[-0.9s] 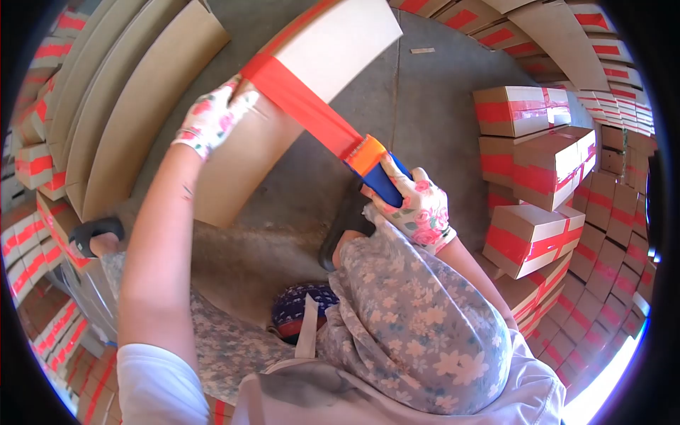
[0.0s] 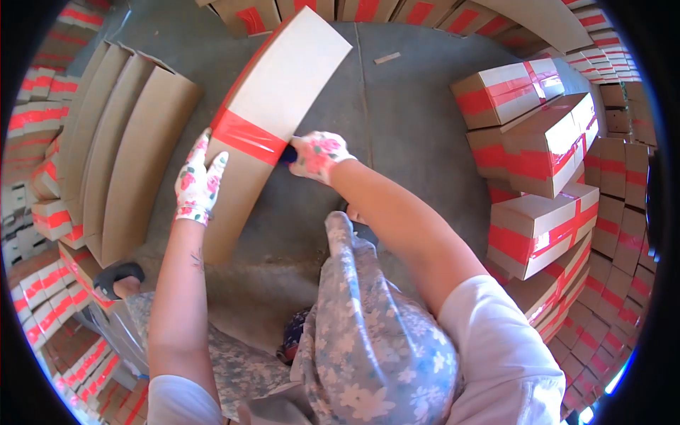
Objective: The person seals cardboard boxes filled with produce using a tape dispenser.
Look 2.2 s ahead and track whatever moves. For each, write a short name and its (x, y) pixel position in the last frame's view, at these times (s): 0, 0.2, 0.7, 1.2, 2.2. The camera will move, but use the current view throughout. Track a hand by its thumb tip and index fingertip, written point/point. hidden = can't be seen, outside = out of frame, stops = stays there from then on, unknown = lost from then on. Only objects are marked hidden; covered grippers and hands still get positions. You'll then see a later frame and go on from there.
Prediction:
long cardboard box with red tape: (266, 127) (260, 128) (244, 154) (180, 234) (112, 354)
orange and blue tape dispenser with red tape: (289, 154) (374, 182) (334, 34) (257, 133) (144, 256)
left hand: (222, 154)/(206, 130) (224, 156)/(207, 129) (267, 219)/(259, 180) (180, 258)/(155, 231) (122, 306)/(108, 300)
right hand: (296, 168)/(293, 145) (373, 187)/(371, 158) (341, 15)/(329, 21) (256, 119)/(257, 105) (127, 260)/(139, 224)

